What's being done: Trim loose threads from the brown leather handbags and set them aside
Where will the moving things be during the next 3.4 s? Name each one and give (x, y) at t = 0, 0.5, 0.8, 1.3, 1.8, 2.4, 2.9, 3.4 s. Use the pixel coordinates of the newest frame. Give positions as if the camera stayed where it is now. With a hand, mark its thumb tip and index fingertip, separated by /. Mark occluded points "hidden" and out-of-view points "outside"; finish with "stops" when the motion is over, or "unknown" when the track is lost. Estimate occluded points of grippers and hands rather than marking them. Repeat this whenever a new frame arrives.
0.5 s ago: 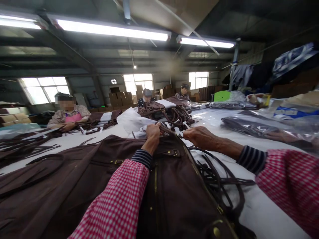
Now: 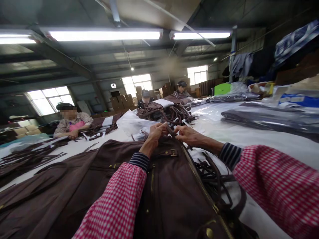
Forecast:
brown leather handbag: (145, 189) (147, 185) (146, 192) (146, 194) (151, 211) (148, 223) (144, 207) (138, 190)
right hand: (177, 137)/(175, 136) (173, 131)/(173, 134) (186, 146)/(186, 151) (199, 162)/(197, 167) (218, 191)/(214, 191) (217, 193)/(218, 197) (205, 178)/(194, 166) (205, 184)/(208, 184)

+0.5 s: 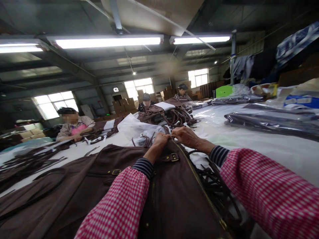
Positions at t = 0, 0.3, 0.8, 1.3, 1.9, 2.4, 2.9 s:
brown leather handbag: (147, 193) (146, 200) (145, 203) (148, 225) (145, 238) (142, 219) (136, 198)
right hand: (173, 135)/(174, 138) (187, 151)/(188, 156) (201, 169)/(199, 174) (222, 203)/(218, 202) (221, 205)/(222, 209) (208, 186)/(196, 172) (208, 193)/(211, 193)

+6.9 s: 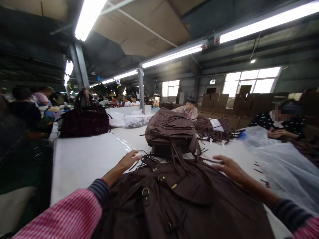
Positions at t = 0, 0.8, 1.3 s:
brown leather handbag: (179, 202) outside outside
left hand: (146, 154)/(143, 152) (144, 186)/(137, 172) outside
right hand: (216, 163)/(215, 158) outside outside

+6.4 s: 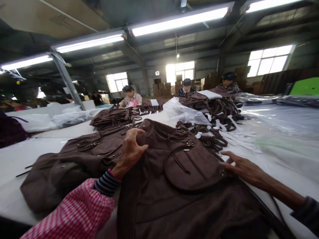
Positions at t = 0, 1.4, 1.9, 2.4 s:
brown leather handbag: (182, 186) (157, 59) (182, 163) (182, 182)
right hand: (224, 162)/(223, 155) (222, 107)/(219, 101) (235, 152)/(229, 149) (247, 174)/(238, 176)

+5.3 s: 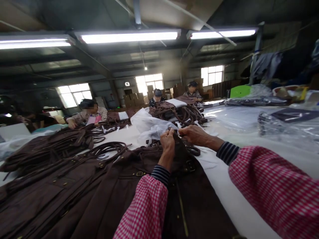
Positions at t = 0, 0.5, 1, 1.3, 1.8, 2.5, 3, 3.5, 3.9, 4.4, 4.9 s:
brown leather handbag: (167, 199) (162, 202) (168, 200) (168, 202) (161, 213) (160, 208) (153, 217) (151, 223) (151, 199) (150, 189) (151, 191)
right hand: (187, 137)/(183, 138) (202, 151)/(196, 153) (225, 194)/(221, 197) (221, 196)/(221, 197) (234, 209)/(238, 217) (198, 177)/(196, 173) (185, 173)/(180, 170) (184, 173)/(181, 172) (182, 174)/(179, 172) (183, 179)/(179, 173) (199, 173)/(190, 170)

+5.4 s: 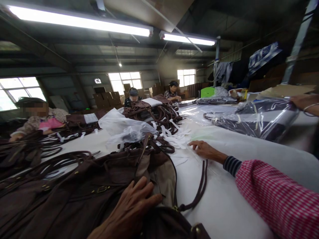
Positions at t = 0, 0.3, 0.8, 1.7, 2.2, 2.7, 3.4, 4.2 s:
brown leather handbag: (120, 206) (119, 207) (118, 211) (118, 218) (121, 219) outside outside outside
small light green tag: hidden hidden hidden (208, 153) (214, 148) (155, 169) (161, 168) hidden
left hand: (140, 207)/(159, 198) (140, 209)/(159, 199) (140, 209)/(161, 201) (145, 202)/(162, 200) (150, 202)/(163, 199) (153, 208)/(157, 203) (164, 197)/(157, 201) (146, 190)/(158, 188)
right hand: (198, 152)/(189, 148) (193, 149)/(187, 147) (189, 146)/(186, 146) (214, 154)/(215, 157) (219, 150)/(215, 151) (156, 167)/(157, 173) (162, 168)/(162, 169) (164, 175)/(161, 173)

